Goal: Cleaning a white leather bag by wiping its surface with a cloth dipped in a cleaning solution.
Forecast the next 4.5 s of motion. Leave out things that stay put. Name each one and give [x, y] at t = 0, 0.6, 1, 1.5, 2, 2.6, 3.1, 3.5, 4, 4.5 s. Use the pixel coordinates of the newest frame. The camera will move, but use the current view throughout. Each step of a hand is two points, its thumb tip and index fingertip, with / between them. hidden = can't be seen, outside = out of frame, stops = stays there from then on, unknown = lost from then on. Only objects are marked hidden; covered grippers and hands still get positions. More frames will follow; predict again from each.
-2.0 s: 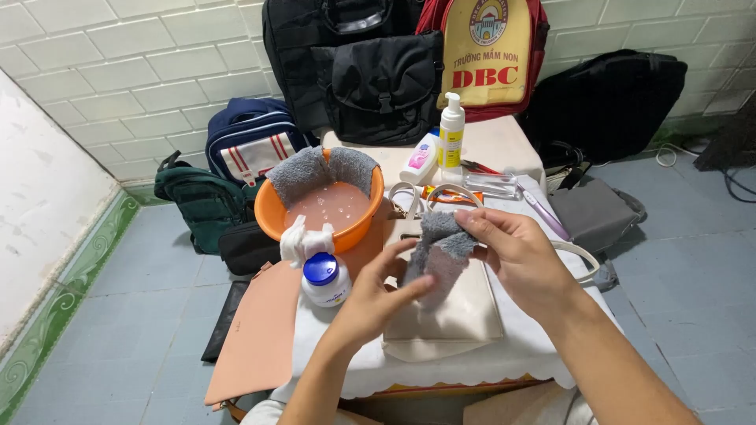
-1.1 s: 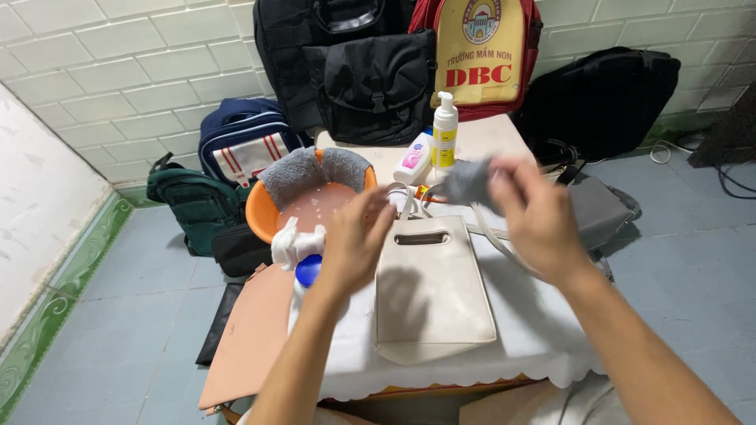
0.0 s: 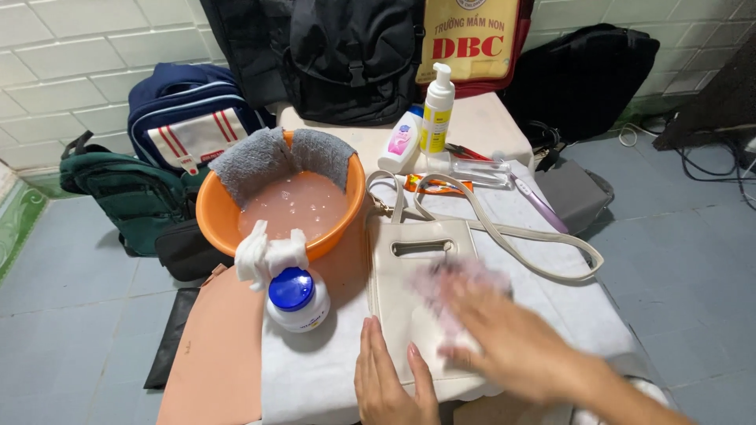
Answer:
pink and gray cleaning cloth: [458, 289] [448, 246] [420, 223] [387, 286] [422, 323] [448, 292] [469, 281] [475, 316] [473, 318] [402, 313]
white leather bag with strap: [428, 301] [440, 305] [442, 304] [444, 297] [437, 297] [437, 310] [438, 307] [432, 301] [433, 300] [443, 290]
left hand: [413, 357]/[375, 326] [424, 358]/[376, 323] [424, 360]/[377, 323] [468, 375]/[377, 325] [445, 389]/[381, 330] [447, 375]/[378, 333] [452, 380]/[384, 335] [447, 383]/[387, 338] [444, 379]/[391, 342] [431, 378]/[400, 352]
right hand: [445, 351]/[445, 285] [415, 312]/[418, 256] [423, 224]/[412, 211] [382, 321]/[360, 298] [426, 400]/[406, 335] [433, 359]/[424, 294] [462, 323]/[460, 270] [476, 367]/[461, 331] [453, 354]/[448, 325] [378, 355]/[391, 297]

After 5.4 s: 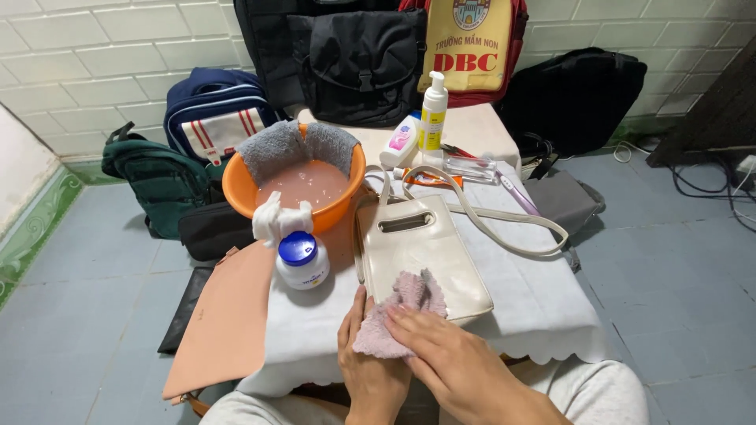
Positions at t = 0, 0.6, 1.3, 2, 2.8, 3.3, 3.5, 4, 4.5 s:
pink and gray cleaning cloth: [402, 312] [403, 221] [408, 322] [429, 214] [426, 212] [387, 220] [382, 243] [434, 294] [405, 266]
left hand: [408, 332]/[392, 302] [422, 343]/[373, 299] [410, 332]/[377, 297] [425, 342]/[371, 300] [423, 342]/[373, 301] [418, 339]/[379, 302] [415, 340]/[377, 305] [409, 336]/[380, 301] [404, 333]/[380, 305]
right hand: [415, 358]/[388, 322] [358, 245]/[374, 227] [425, 359]/[399, 339] [413, 243]/[431, 204] [409, 235]/[418, 202] [397, 260]/[364, 230] [399, 284]/[368, 271] [454, 342]/[421, 317] [390, 304]/[390, 274]

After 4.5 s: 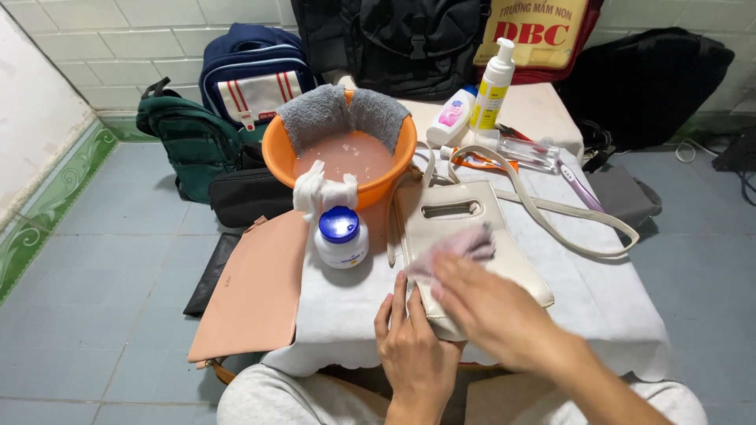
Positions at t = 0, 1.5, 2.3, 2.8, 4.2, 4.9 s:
pink and gray cleaning cloth: [454, 253] [500, 234] [451, 271] [440, 187] [513, 253] [438, 216]
left hand: [445, 322]/[422, 291] [460, 323]/[421, 291] [440, 321]/[425, 292] [460, 333]/[416, 290] [465, 326]/[413, 291] [453, 341]/[413, 288]
right hand: [437, 291]/[434, 259] [445, 257]/[483, 224] [430, 339]/[424, 284] [389, 227]/[412, 197] [468, 305]/[485, 265] [386, 253]/[404, 222]

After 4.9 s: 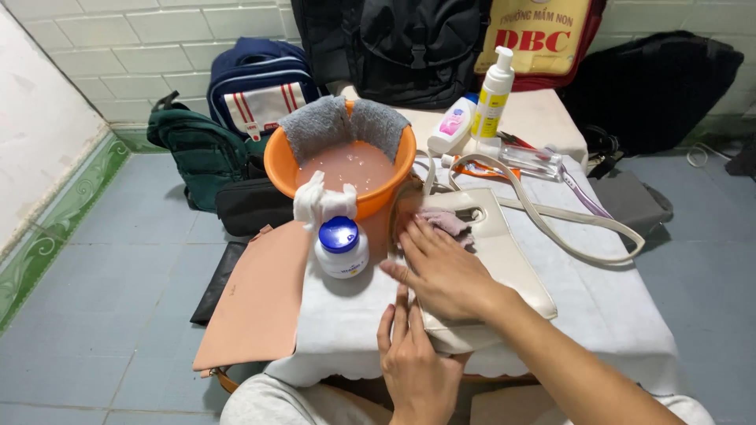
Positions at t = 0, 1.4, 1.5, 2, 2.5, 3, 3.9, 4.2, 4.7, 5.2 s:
pink and gray cleaning cloth: [439, 227] [506, 217] [497, 205] [522, 265] [448, 239] [434, 210] [494, 209] [507, 261] [511, 241] [525, 294]
white leather bag with strap: [472, 267] [463, 271] [472, 272] [457, 268] [468, 269] [472, 269] [461, 270] [452, 266] [452, 266] [459, 265]
left hand: [457, 353]/[415, 299] [467, 349]/[420, 306] [468, 351]/[420, 305] [468, 347]/[418, 306] [465, 343]/[418, 307] [456, 348]/[418, 305] [473, 341]/[419, 303] [467, 334]/[420, 303] [464, 342]/[420, 304] [457, 345]/[419, 305]
right hand: [388, 264]/[407, 233] [455, 258]/[480, 215] [453, 238]/[477, 197] [491, 316]/[493, 285] [418, 299]/[417, 254] [383, 265]/[410, 261] [432, 240]/[462, 212] [462, 318]/[476, 281] [467, 269]/[497, 234] [473, 351]/[483, 309]

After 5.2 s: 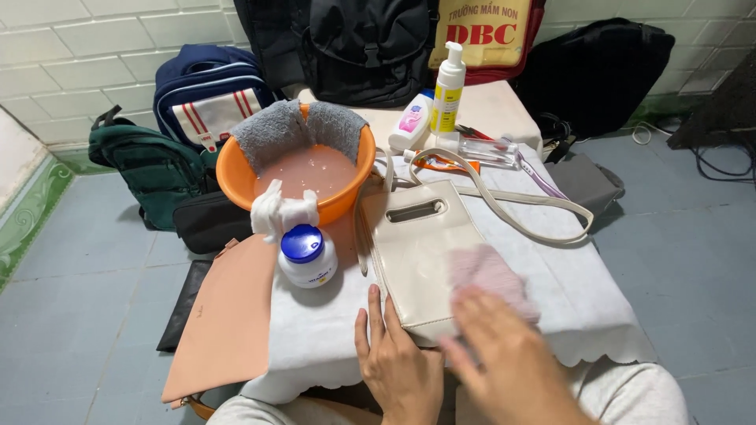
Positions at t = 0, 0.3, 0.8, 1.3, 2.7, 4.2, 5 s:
pink and gray cleaning cloth: [491, 282] [492, 274] [450, 289] [471, 228] [439, 267] [488, 151] [461, 170]
white leather bag with strap: [428, 259] [426, 260] [442, 254] [428, 261] [448, 251] [461, 228] [458, 236]
left hand: [432, 339]/[390, 302] [437, 334]/[392, 301] [419, 338]/[394, 299] [433, 334]/[393, 301] [432, 336]/[426, 278] [490, 313]/[509, 278] [489, 313]/[492, 302]
right hand: [446, 344]/[453, 301] [470, 322]/[466, 291] [432, 342]/[422, 310] [428, 260]/[456, 216] [442, 320]/[432, 281] [433, 183]/[469, 208] [426, 215]/[432, 181]

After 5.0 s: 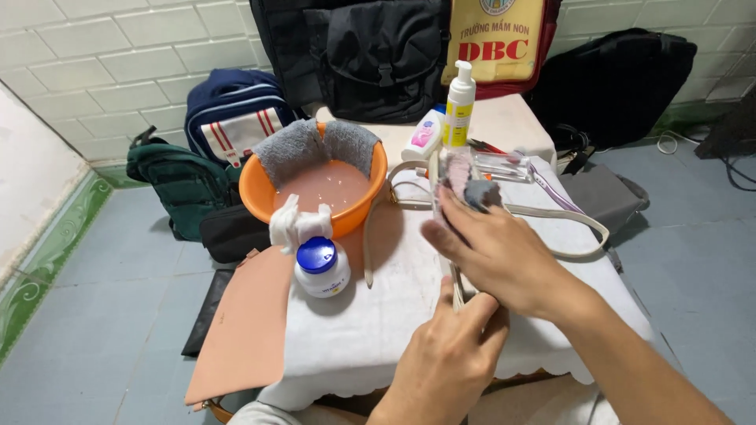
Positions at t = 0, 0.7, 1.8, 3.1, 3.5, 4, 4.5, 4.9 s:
pink and gray cleaning cloth: [465, 187] [489, 160] [467, 177] [438, 241] [436, 175] [459, 280] [466, 303] [467, 300]
white leather bag with strap: [463, 250] [471, 250] [457, 255] [450, 236] [456, 253] [457, 249] [470, 245] [459, 245]
left hand: [494, 327]/[497, 316] [490, 330]/[504, 308] [477, 335]/[492, 310] [467, 348]/[478, 319] [468, 339]/[489, 302] [478, 330]/[416, 278] [475, 339]/[424, 278] [462, 339]/[427, 289]
right hand: [430, 231]/[439, 197] [441, 184]/[461, 163] [434, 224]/[445, 193] [457, 292]/[414, 272] [438, 175]/[426, 164] [473, 329]/[451, 307] [475, 332]/[462, 311] [480, 358]/[457, 311]

